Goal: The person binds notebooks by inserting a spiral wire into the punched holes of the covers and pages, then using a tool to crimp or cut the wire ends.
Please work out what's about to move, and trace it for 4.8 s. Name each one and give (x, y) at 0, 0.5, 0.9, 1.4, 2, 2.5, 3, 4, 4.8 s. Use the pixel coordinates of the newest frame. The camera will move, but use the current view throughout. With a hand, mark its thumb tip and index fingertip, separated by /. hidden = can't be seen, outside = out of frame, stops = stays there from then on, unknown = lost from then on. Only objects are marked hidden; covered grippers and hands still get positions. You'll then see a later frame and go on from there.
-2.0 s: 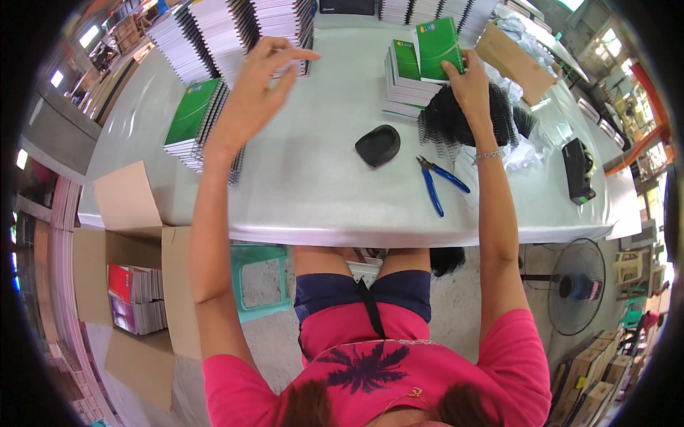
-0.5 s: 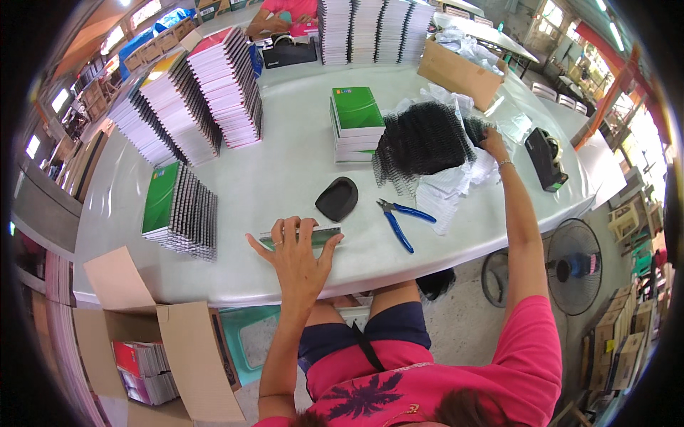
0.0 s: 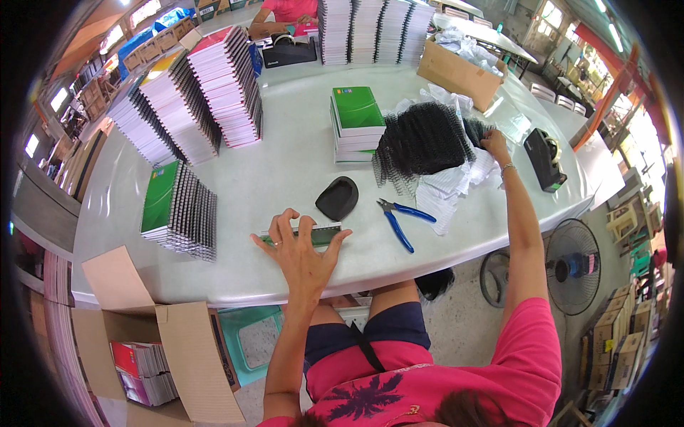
black spiral wire: hidden hidden (492, 130) (435, 147) (376, 205) (372, 215) (370, 217) (371, 239) (368, 254)
black rubber pad: (337, 199) (337, 199) (337, 199) (337, 199) (337, 199) (337, 199) (337, 199) (333, 197) (344, 225)
left hand: (344, 233)/(312, 230) (340, 230)/(313, 228) (341, 229)/(318, 225) (342, 231)/(318, 226) (342, 229)/(317, 224) (341, 230)/(316, 222) (341, 228)/(316, 220) (321, 244)/(287, 228) (324, 249)/(286, 227)
right hand: (479, 141)/(484, 135) (479, 145)/(484, 137) (492, 125)/(490, 119) (445, 133)/(423, 123) (367, 208)/(355, 199) (356, 226)/(349, 214) (351, 224)/(350, 217) (332, 215)/(331, 192) (354, 250)/(337, 229)

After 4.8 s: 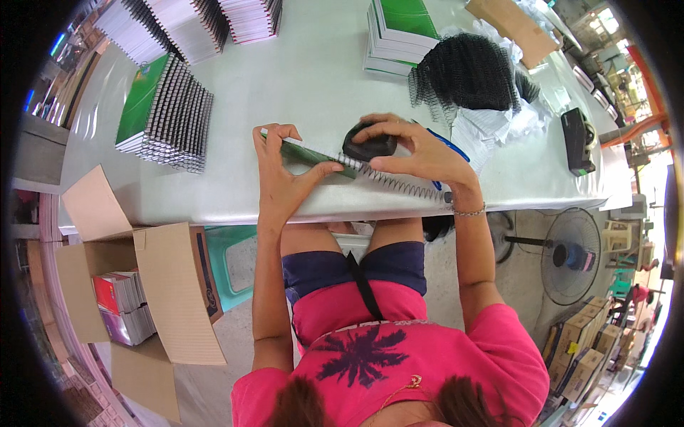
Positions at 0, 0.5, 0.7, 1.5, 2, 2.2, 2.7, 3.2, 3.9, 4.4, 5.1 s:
green notebook: (310, 157) (312, 156) (313, 158) (318, 157) (324, 161) (321, 161) (341, 151) (349, 152) (352, 148) (356, 142) (125, 80)
black spiral wire: (391, 181) (388, 185) (377, 185) (364, 183) (348, 168) (345, 170) (349, 139) (359, 141) (359, 136) (355, 129) (96, 79)
black rubber pad: (370, 142) (372, 154) (370, 148) (363, 163) (359, 143) (354, 157) (368, 111) stops
blue-handled cutting pliers: (446, 146) (446, 146) (446, 146) (446, 146) (446, 146) (446, 146) (446, 146) (449, 150) (332, 194) (343, 208) (425, 141)
left hand: (337, 167)/(294, 136) (337, 169)/(276, 115) (341, 173)/(281, 114) (342, 177)/(290, 115) (346, 179)/(289, 113) (347, 181)/(292, 113) (330, 150)/(301, 128) (321, 148)/(314, 132) (305, 164)/(317, 142) (311, 167)/(319, 145) (92, 100)/(94, 101)
right hand: (377, 174)/(359, 145) (383, 177)/(362, 148) (373, 172)/(365, 139) (379, 197)/(349, 158) (370, 177)/(346, 143) (373, 190)/(342, 152) (385, 131)/(397, 90) (428, 163)/(454, 129) (329, 214)/(336, 167) (349, 195)/(326, 187) (420, 146)/(424, 125)

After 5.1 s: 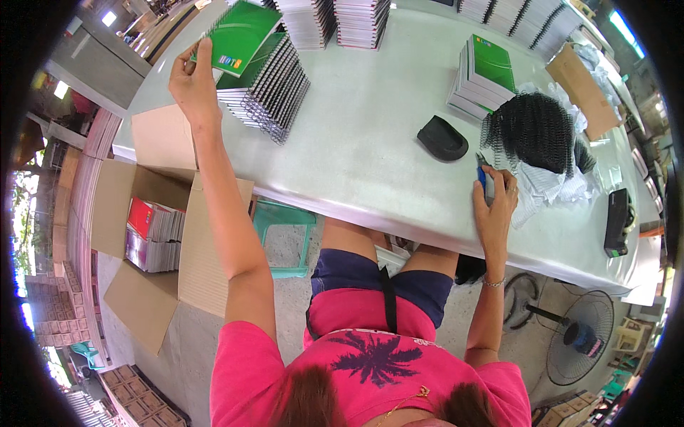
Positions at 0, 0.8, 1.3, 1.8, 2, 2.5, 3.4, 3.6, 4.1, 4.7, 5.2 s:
green notebook: (242, 36) (258, 57) (251, 57) stops
green notebook: (493, 63) (493, 63) (496, 64) (482, 89) (485, 147) (403, 161) (398, 164) stops
black spiral wire: (217, 23) (237, 53) hidden hidden hidden hidden hidden hidden hidden hidden hidden
black spiral wire: hidden hidden hidden hidden hidden hidden (594, 151) (552, 146) (471, 171) (467, 176) (464, 176)
left hand: (210, 39)/(208, 41) (227, 67)/(228, 75) (228, 73)/(215, 69) (426, 102)/(434, 70) (451, 137)/(464, 118) (392, 156)/(398, 148) (428, 185)/(400, 156) (431, 184)/(404, 157) (433, 178)/(405, 156) stops
right hand: (480, 186)/(488, 168) (516, 125)/(515, 117) (509, 71)/(506, 80) (500, 101)/(496, 83) (485, 138)/(479, 123) (580, 169)/(586, 169) (600, 147)/(592, 129) (563, 138)/(545, 122) (459, 172)/(453, 154) (450, 177)/(448, 160) (448, 177)/(448, 162)

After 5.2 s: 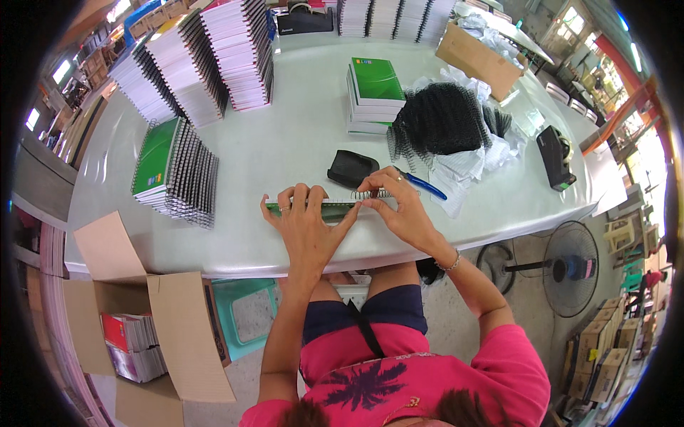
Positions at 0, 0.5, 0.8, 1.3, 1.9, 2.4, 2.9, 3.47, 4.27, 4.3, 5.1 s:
green notebook: (311, 211) (310, 210) (311, 209) (311, 211) (300, 223) (304, 226) (308, 231) (312, 228) (306, 228) (307, 230) (324, 227)
black spiral wire: (383, 195) (384, 200) (388, 199) (383, 192) (376, 222) (379, 234) (378, 238) (359, 236) (348, 246) (348, 246) (337, 226)
black rubber pad: (353, 170) (353, 170) (353, 170) (353, 170) (357, 170) (343, 188) (349, 216) (357, 215) (333, 234) (335, 240) (328, 190)
left hand: (353, 207)/(322, 199) (352, 208)/(323, 200) (349, 205)/(324, 198) (332, 208)/(306, 190) (321, 228)/(293, 216) (320, 235)/(289, 215) (325, 234)/(284, 211) (326, 232)/(288, 210) (326, 237)/(287, 203) (329, 238)/(289, 203) (336, 233)/(294, 198)
right hand: (368, 203)/(362, 190) (368, 206)/(356, 194) (364, 201)/(359, 194) (351, 201)/(351, 195) (354, 186)/(353, 173) (347, 220)/(352, 204) (364, 218)/(365, 217) (366, 223)/(369, 218) (360, 260)/(363, 238) (355, 251)/(360, 232) (341, 208)/(345, 193)

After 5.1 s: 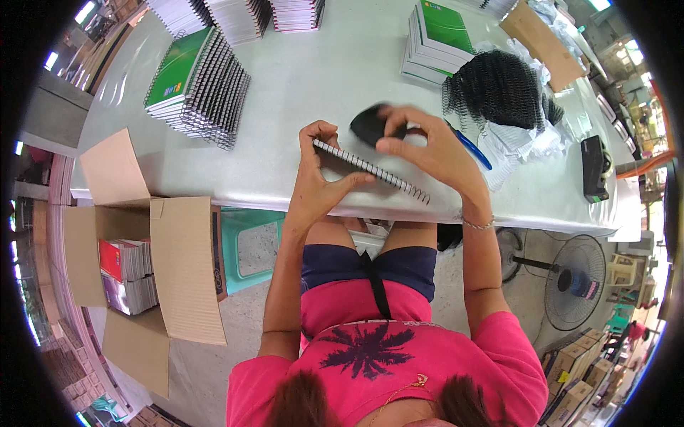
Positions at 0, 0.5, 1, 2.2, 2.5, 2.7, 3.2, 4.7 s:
green notebook: (358, 168) (378, 150) (380, 149) (356, 139) (173, 43) (166, 26) (151, 64) (181, 56)
black spiral wire: (373, 170) (387, 141) (389, 135) (361, 114) (131, 39) (147, 42) (175, 49) hidden
black rubber pad: (377, 126) (406, 122) stops
blue-handled cutting pliers: (467, 145) (467, 148) (373, 191) (436, 176) (465, 154) stops
left hand: (371, 176)/(330, 129) (350, 146)/(344, 134) (349, 148)/(349, 130) (319, 144)/(313, 127) (135, 49)/(129, 42) (117, 32)/(123, 28) (169, 12)/(177, 18) (215, 78)/(191, 27)
right hand: (384, 150)/(391, 135) (456, 159)/(471, 135) (364, 209)/(369, 168) (419, 178)/(419, 153) (456, 159)/(459, 141) stops

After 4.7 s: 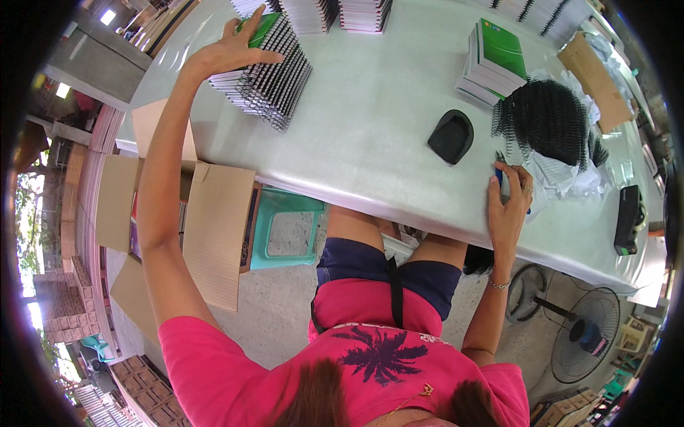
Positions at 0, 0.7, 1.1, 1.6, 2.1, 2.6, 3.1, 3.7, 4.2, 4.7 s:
green notebook: (502, 49) (502, 49) (503, 49) (473, 103) (410, 156) stops
black spiral wire: hidden hidden hidden hidden hidden (612, 152) (574, 166) (483, 176) stops
left hand: (278, 63)/(259, 11) (274, 59)/(252, 12) (363, 55)/outside (449, 80)/(473, 68) (396, 151)/(409, 140) (439, 181)/(418, 153) (448, 180)/(422, 156) (445, 175)/(423, 156) (443, 174)/(423, 154) (444, 175)/(425, 151)
right hand: (495, 181)/(501, 166) (537, 95)/(536, 86) (502, 54)/(509, 63) (489, 106)/(487, 79) (586, 158)/(594, 160) (611, 158)/(615, 155) (587, 156)/(575, 134) (472, 180)/(469, 162) (469, 185)/(465, 166) (466, 180)/(465, 169)

